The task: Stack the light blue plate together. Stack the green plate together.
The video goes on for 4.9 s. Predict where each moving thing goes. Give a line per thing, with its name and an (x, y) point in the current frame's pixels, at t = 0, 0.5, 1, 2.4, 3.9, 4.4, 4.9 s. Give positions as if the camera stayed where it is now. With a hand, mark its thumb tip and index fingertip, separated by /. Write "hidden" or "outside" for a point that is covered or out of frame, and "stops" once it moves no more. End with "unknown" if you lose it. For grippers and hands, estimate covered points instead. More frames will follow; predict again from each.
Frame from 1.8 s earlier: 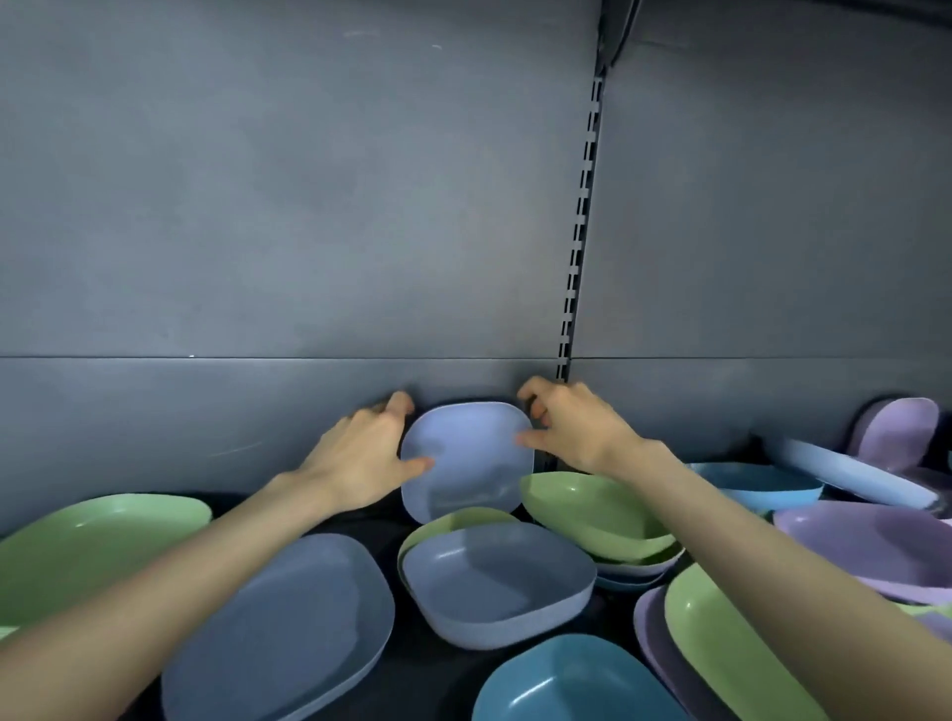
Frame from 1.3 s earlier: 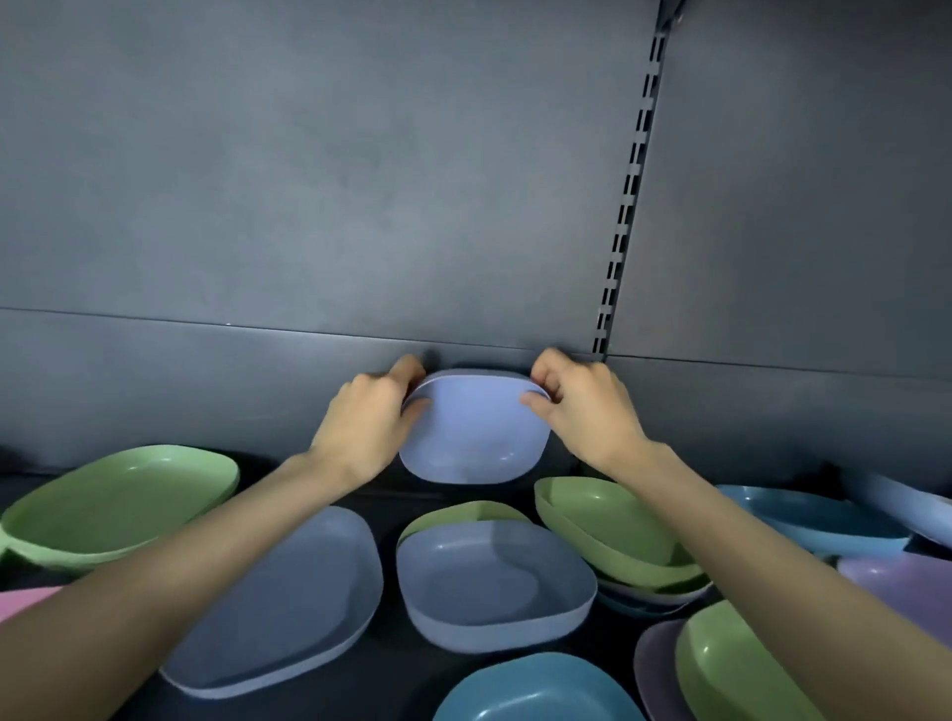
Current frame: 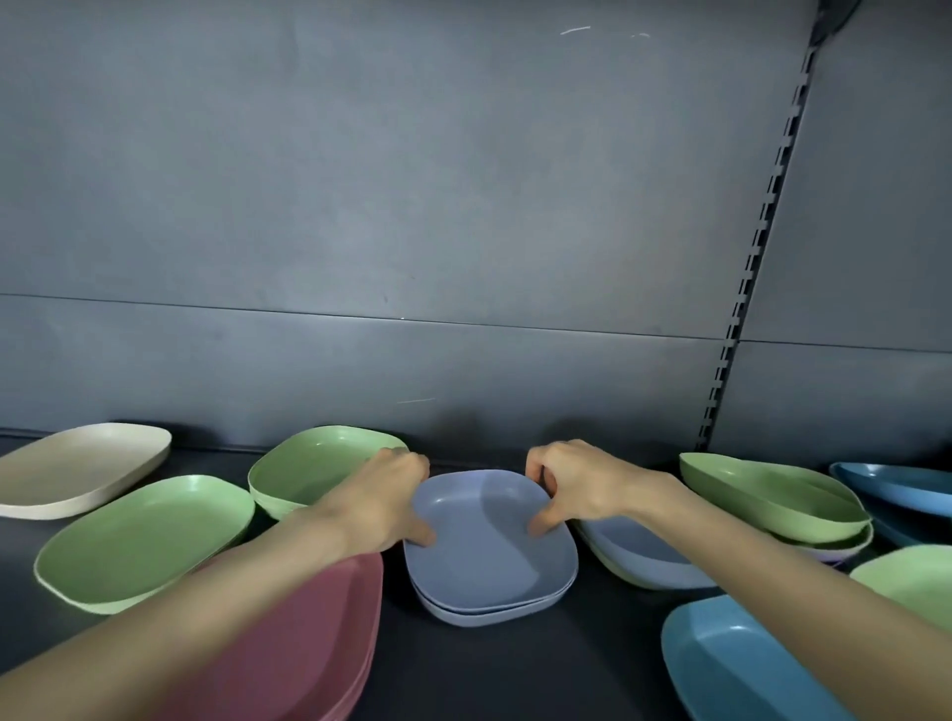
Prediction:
light blue square plate: (650, 551) (650, 551) (663, 537) (479, 531) (481, 541) stops
small green square plate: (613, 566) (613, 566) (613, 566) (613, 566) (613, 566) (613, 566) (668, 542)
green square plate: (773, 495) (773, 495) (773, 495) (773, 495) (773, 495) (773, 499) (752, 502)
left hand: (433, 533)/(419, 496) (487, 474)/(477, 437) (664, 562)/(659, 506) (468, 609)/(459, 611) (746, 485)/(700, 442) (678, 512)/(611, 464) (619, 511)/(609, 491)
right hand: (526, 529)/(531, 485) (561, 475)/(562, 444) (726, 522)/(719, 495) (546, 568)/(550, 579) (823, 491)/(800, 456) (776, 502)/(762, 445) (776, 495)/(771, 469)

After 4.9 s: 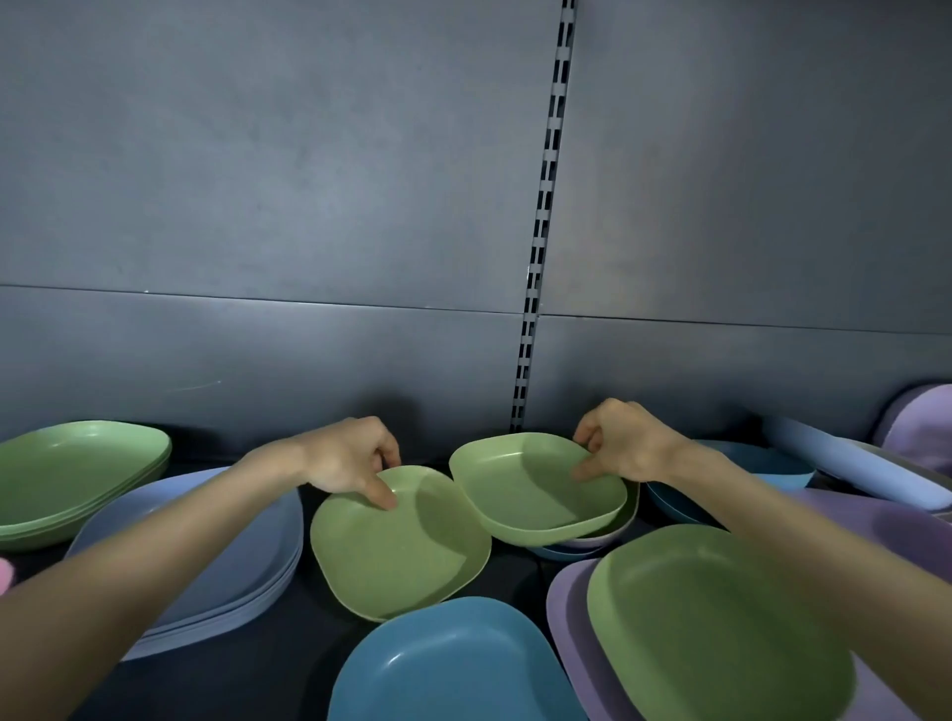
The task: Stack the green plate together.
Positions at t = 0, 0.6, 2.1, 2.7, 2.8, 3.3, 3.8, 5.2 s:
small green square plate: (400, 541) (379, 458) hidden outside outside outside outside outside
green square plate: (535, 486) (562, 441) (15, 399) outside outside (84, 359) (31, 389) (140, 469)
left hand: (398, 504)/(397, 482) (369, 378)/(369, 382) outside outside outside outside outside (4, 467)/(16, 449)
right hand: (567, 478)/(573, 450) (584, 379)/(583, 362) (61, 339)/(62, 357) outside outside/(6, 291) (68, 320)/(87, 310) outside/(16, 341) (117, 460)/(157, 439)

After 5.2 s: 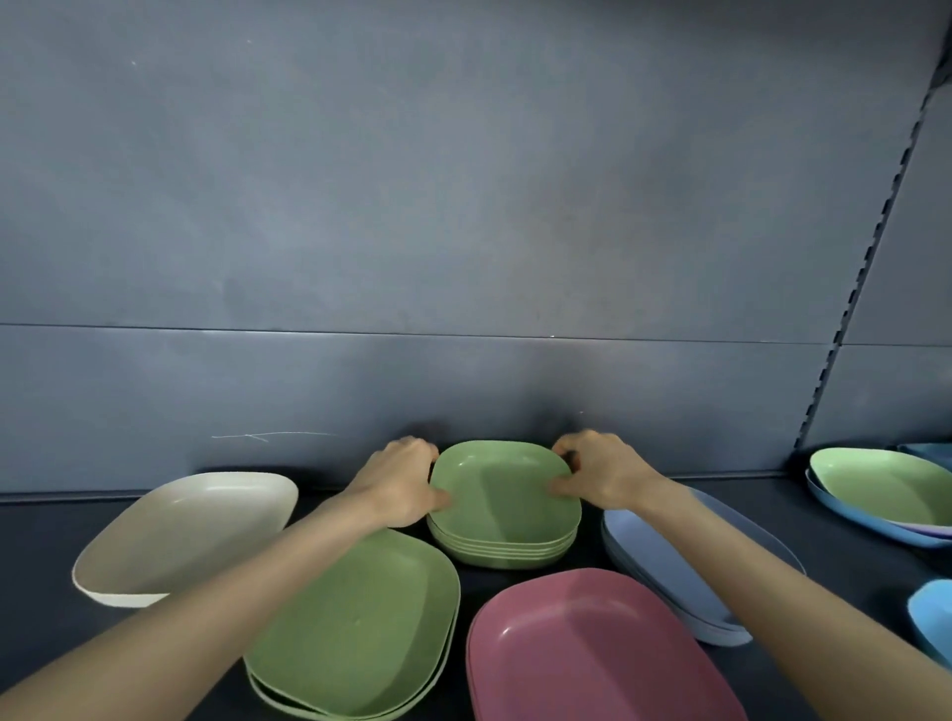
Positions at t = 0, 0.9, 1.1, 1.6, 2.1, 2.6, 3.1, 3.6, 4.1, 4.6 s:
green square plate: (504, 494) (487, 475) stops
small green square plate: (885, 486) (885, 486) (885, 486) (885, 486) (885, 486) (864, 483) (847, 487) (848, 473) (870, 430) outside
left hand: (451, 496)/(436, 480) (747, 429)/(744, 324) outside outside outside (898, 489)/(811, 459) (843, 487)/(823, 472) (817, 433)/(802, 453) (833, 407)/(810, 397) (911, 467)/(882, 465)
right hand: (544, 484)/(548, 465) (899, 430)/(897, 349) outside outside outside outside outside outside outside outside

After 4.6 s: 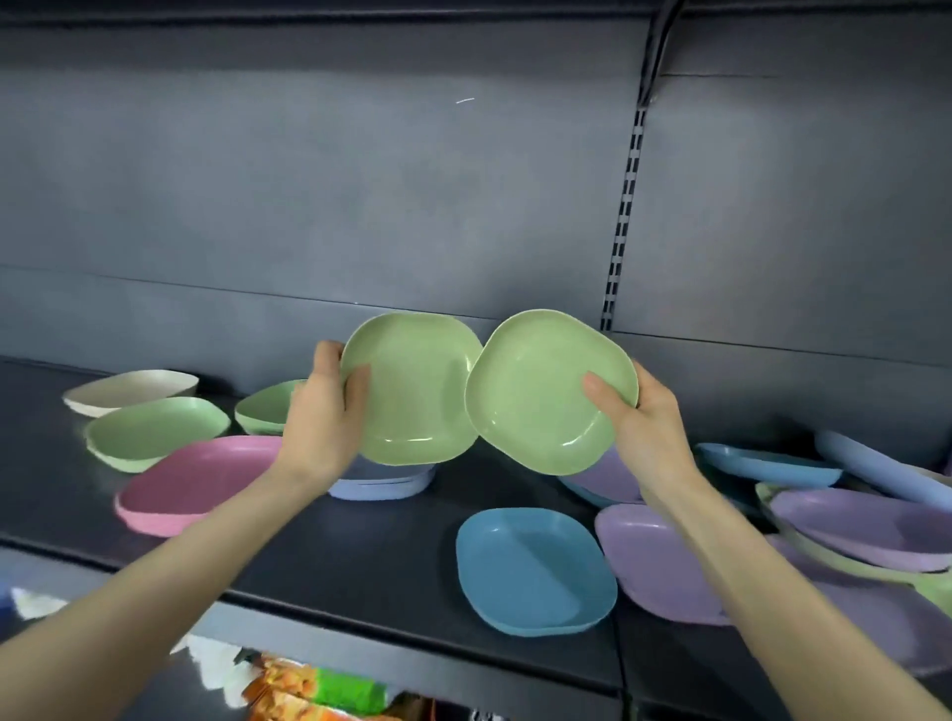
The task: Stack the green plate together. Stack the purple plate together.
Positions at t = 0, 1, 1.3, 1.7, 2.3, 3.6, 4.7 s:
small green square plate: (412, 388) (118, 372) (154, 406) (159, 436) (130, 463) hidden hidden
small green square plate: (550, 391) (204, 348) (224, 364) (204, 369) (118, 402) (92, 419) hidden
left hand: (354, 359)/(351, 360) (106, 354)/(108, 340) (146, 385)/(146, 367) (152, 410)/(145, 398) (126, 399)/(134, 407) (167, 336)/(198, 281) (574, 430)/(602, 359)
right hand: (582, 374)/(585, 360) (243, 332)/(254, 331) (261, 349)/(271, 346) (242, 355)/(257, 355) (183, 394)/(206, 386) (245, 348)/(275, 309) (731, 484)/(759, 419)

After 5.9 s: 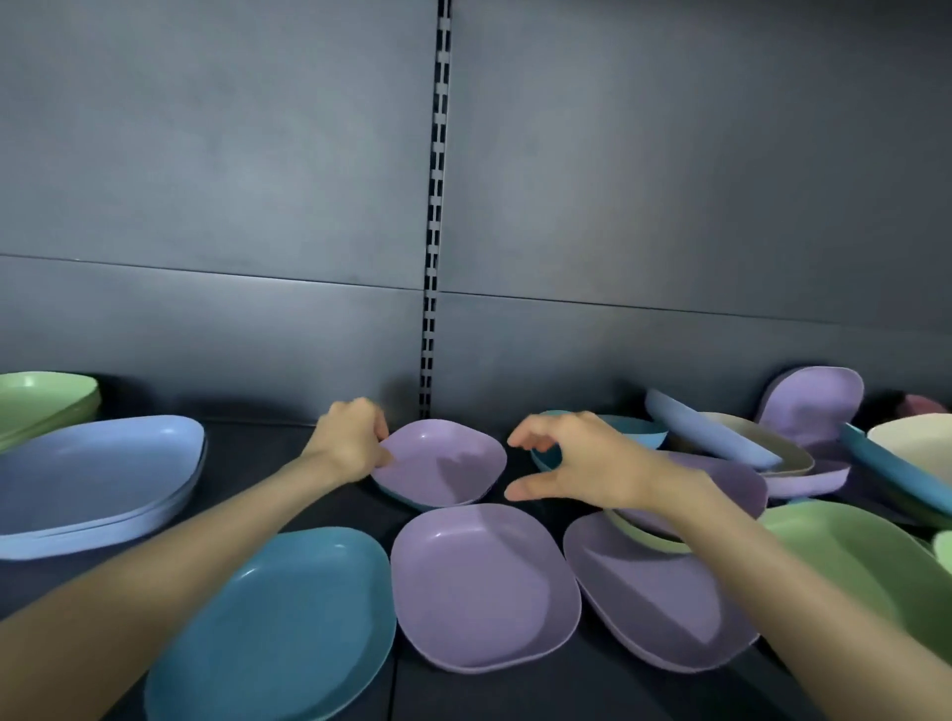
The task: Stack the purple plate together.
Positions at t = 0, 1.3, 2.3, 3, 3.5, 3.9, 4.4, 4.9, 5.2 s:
small purple square plate: (439, 461) (389, 372) (384, 439) hidden hidden hidden hidden hidden hidden
small purple square plate: (485, 586) (484, 437) (465, 410) (376, 431) (153, 412) (239, 401) (306, 440) (299, 458) (289, 460)
left hand: (385, 459)/(382, 444) (338, 368)/(351, 357) (380, 356)/(400, 362) (312, 411)/(321, 407) (98, 404)/(91, 371) (185, 398)/(193, 377) (247, 439)/(259, 400) (251, 446)/(263, 409) (245, 425)/(257, 405)
right hand: (501, 491)/(502, 443) (538, 390)/(559, 410) (522, 357)/(521, 369) (428, 379)/(441, 402) (240, 379)/(252, 368) (309, 375)/(313, 367) (349, 419)/(354, 408) (342, 430)/(353, 414) (347, 417)/(363, 394)

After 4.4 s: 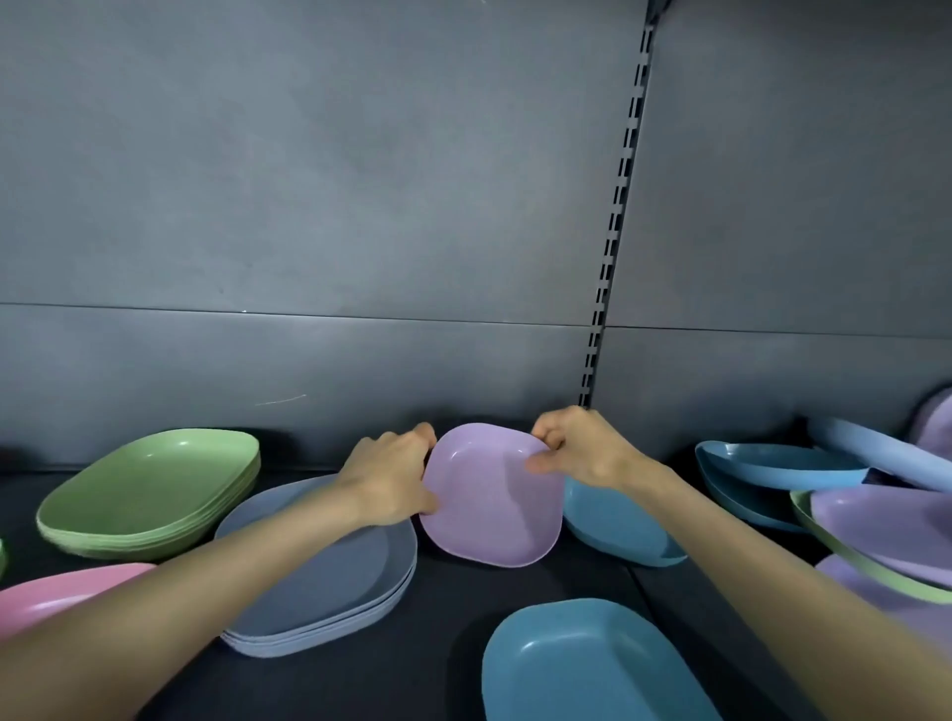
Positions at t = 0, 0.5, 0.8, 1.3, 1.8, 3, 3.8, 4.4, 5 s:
small purple square plate: (492, 494) (484, 512) (490, 522) stops
teal square plate: (592, 664) (592, 664) (592, 664) (592, 664) (614, 694) (831, 532) (615, 469) (643, 491) (634, 519)
purple square plate: (890, 531) (890, 531) (890, 531) (890, 531) (890, 531) (876, 505) (727, 422) (750, 431) (675, 418)
left hand: (431, 495)/(430, 451) (438, 503)/(434, 461) (483, 490)/(478, 464) (554, 712)/(506, 608) (533, 687)/(530, 673) (751, 524)/(746, 523) (542, 463)/(533, 448) (590, 463)/(579, 457) (595, 447)/(584, 454)
right hand: (527, 467)/(534, 455) (520, 480)/(521, 460) (567, 472)/(569, 444) (670, 663)/(674, 607) (843, 699)/(834, 628) outside (842, 420)/(836, 431) (847, 425)/(850, 438) (765, 413)/(760, 417)

